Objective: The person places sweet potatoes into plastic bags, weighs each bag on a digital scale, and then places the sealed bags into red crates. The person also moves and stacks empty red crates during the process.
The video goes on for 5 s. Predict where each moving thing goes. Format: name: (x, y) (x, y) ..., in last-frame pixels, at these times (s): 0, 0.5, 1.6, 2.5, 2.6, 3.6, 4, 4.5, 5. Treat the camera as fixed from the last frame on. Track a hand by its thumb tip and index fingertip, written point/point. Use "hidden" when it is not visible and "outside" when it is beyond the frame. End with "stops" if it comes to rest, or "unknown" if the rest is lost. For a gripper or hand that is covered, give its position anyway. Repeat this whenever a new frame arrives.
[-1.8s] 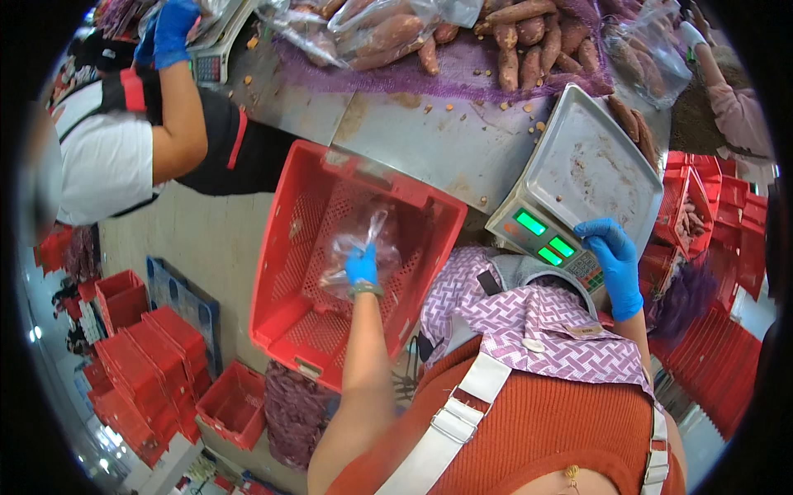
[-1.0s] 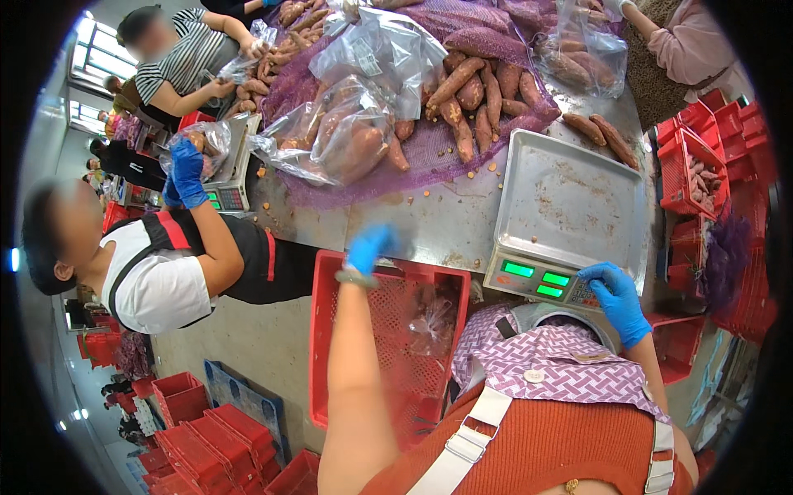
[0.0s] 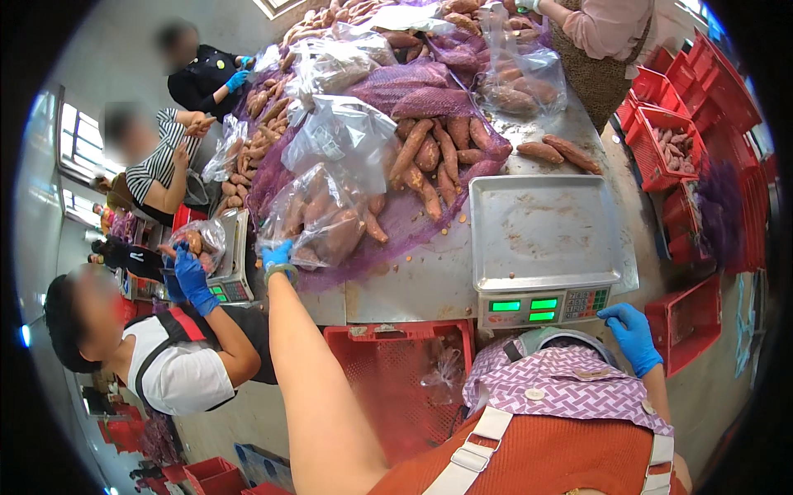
clear plastic bag of sweet potatoes: (318, 220) (317, 224) (616, 223) (575, 226) (575, 226) (586, 222) (600, 223) (570, 249) (550, 224)
left hand: (288, 240)/(267, 240) (239, 196)/(247, 200) (555, 215)/(558, 223) (495, 231)/(493, 216) (485, 232)/(484, 217) (471, 220)/(473, 208) (495, 246)/(509, 218) (605, 232)/(606, 224) (501, 173)/(510, 177)
right hand: (612, 321)/(605, 315) (617, 306)/(606, 301) (610, 289)/(593, 284) (730, 394)/(735, 384) (725, 396)/(732, 384) (676, 211)/(656, 213) (689, 217)/(669, 189) (609, 198)/(594, 177) (605, 245)/(610, 249)

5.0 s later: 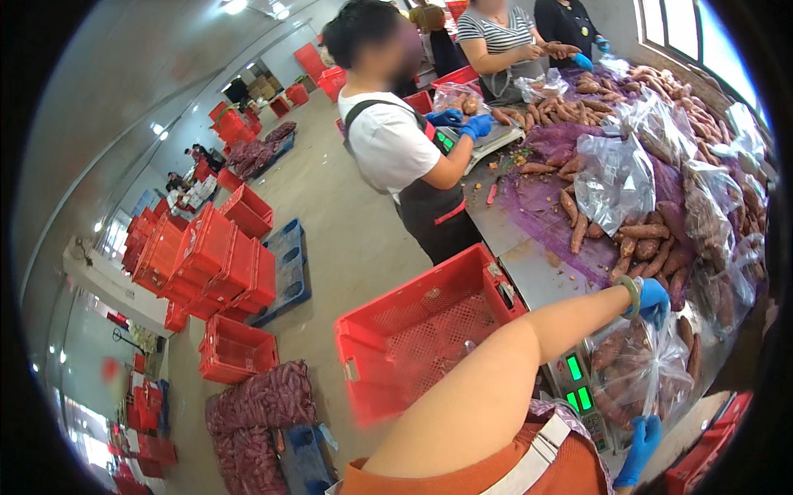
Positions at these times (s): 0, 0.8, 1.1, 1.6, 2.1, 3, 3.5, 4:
clear plastic bag of sweet potatoes: (641, 371) (640, 377) (632, 389) (643, 380) (640, 382) (467, 313) (463, 324) hidden
left hand: (662, 306)/(663, 314) (668, 330)/(681, 323) (664, 356)/(671, 352) (655, 326)/(656, 324) (656, 384)/(656, 379) (463, 303)/(461, 301) (464, 307)/(464, 306) (548, 294)/(562, 271)
right hand: (641, 422)/(639, 429) (678, 392)/(688, 372) (676, 366)/(687, 348) (644, 433)/(652, 425) (660, 437)/(665, 430) (649, 394)/(634, 387) (638, 386)/(629, 379) (682, 334)/(678, 326)

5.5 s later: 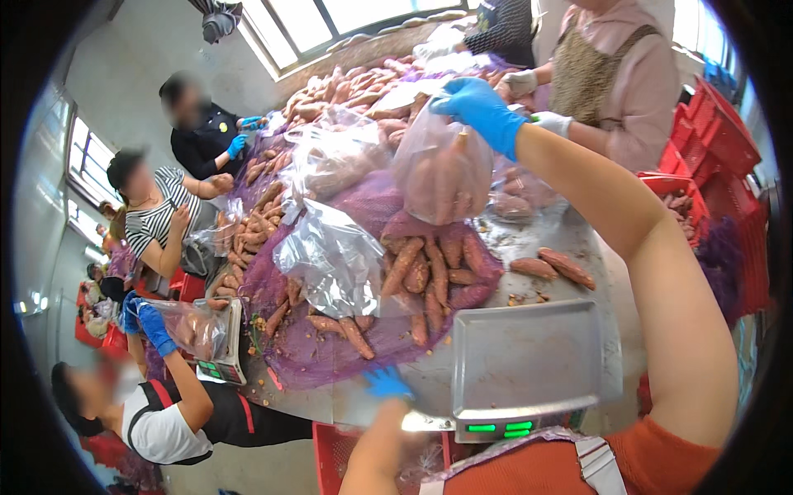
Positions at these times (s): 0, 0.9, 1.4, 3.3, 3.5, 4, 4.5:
clear plastic bag of sweet potatoes: (442, 167) (535, 377) (508, 382) (547, 385) (543, 388) (534, 369) (532, 381)
left hand: (407, 386)/(387, 363) (498, 416)/(471, 370) (467, 423)/(459, 396) (382, 319)/(400, 302) (427, 353)/(447, 334) (475, 405)/(480, 390) (481, 450)/(478, 433)
right hand: (433, 102)/(434, 103) (655, 357)/(619, 360) (583, 386)/(560, 375) (687, 279)/(685, 283) (672, 303)/(669, 310) (642, 325)/(629, 330) (592, 285)/(595, 270)

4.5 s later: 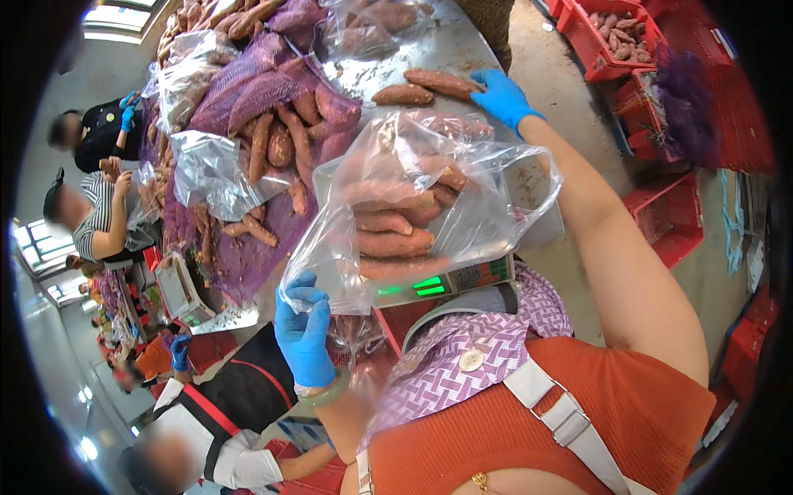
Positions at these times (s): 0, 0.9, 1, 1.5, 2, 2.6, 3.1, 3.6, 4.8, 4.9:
clear plastic bag of sweet potatoes: (403, 213) (410, 228) (417, 228) (394, 239) (392, 246) (415, 196) (389, 231) (415, 242) (390, 202) (382, 211)
single sweet potato: (401, 95) (393, 94) (412, 75) (413, 210) (402, 193) hidden hidden hidden hidden hidden
left hand: (323, 305)/(312, 286) (375, 273)/(366, 252) (377, 267)/(371, 248) (332, 249)/(329, 227) (339, 246)/(337, 224) (359, 235)/(358, 225) (321, 227)/(320, 205) (397, 236)/(399, 203) (310, 168)/(320, 145) (320, 191)/(325, 159)
right hand: (474, 93)/(477, 77) (402, 92)/(401, 77) (401, 71)/(393, 60) (437, 214)/(422, 184) (446, 200)/(438, 173) (516, 154)/(521, 133) (432, 152)/(410, 132) (380, 151)/(354, 137) (463, 224)/(458, 231) (454, 207)/(438, 205)

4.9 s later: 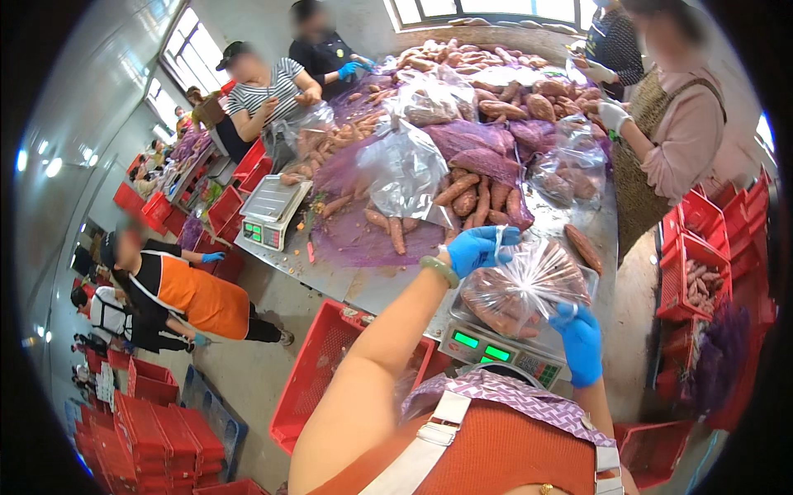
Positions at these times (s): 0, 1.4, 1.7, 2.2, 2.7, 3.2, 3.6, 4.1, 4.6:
clear plastic bag of sweet potatoes: (525, 288) (510, 289) (514, 292) (513, 297) (419, 353) (333, 386) (357, 424) (354, 406) (365, 405)
left hand: (501, 245)/(516, 232) (524, 292)/(519, 278) (526, 289)/(526, 280) (537, 282)/(529, 275) (500, 311)/(496, 314) (359, 391)/(355, 387) (355, 436)/(343, 433) (374, 405)/(367, 399) (408, 393)/(404, 384)
right hand: (568, 316)/(561, 308) (587, 332)/(579, 327) (580, 334)/(574, 327) (588, 338)/(581, 331) (592, 328)/(588, 312) (469, 342)/(461, 338) (465, 356)/(460, 353) (472, 362)/(468, 358) (513, 350)/(506, 343)

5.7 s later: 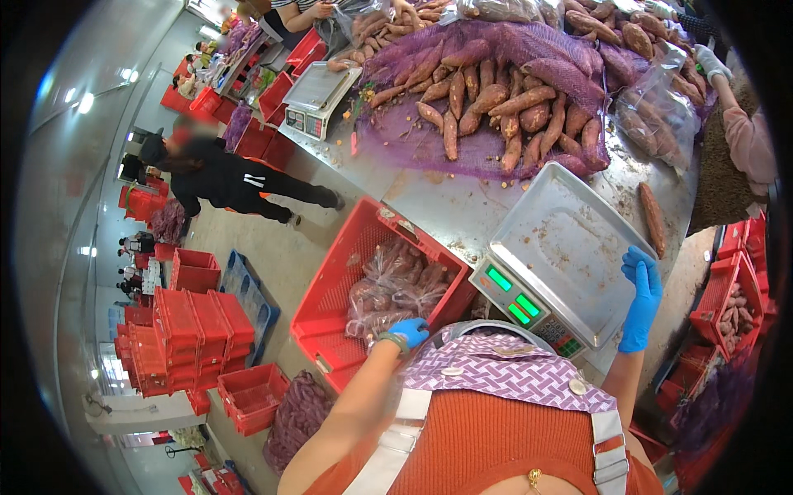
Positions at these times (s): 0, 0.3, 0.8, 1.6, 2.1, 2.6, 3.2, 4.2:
clear plastic bag of sweet potatoes: (508, 9) (508, 9) (508, 9) (508, 9) (508, 9) (497, 1) (500, 6) outside
left hand: (426, 334)/(425, 325) (431, 334)/(430, 326) (436, 322)/(433, 314) (429, 206)/(425, 188) (425, 146)/(410, 130) (422, 151)/(413, 133) (426, 148)/(415, 129) (428, 149)/(417, 131)
right hand: (643, 263)/(635, 251) (643, 270)/(636, 257) (655, 291)/(648, 280) (650, 270)/(642, 259) (586, 122)/(582, 114) outside outside outside

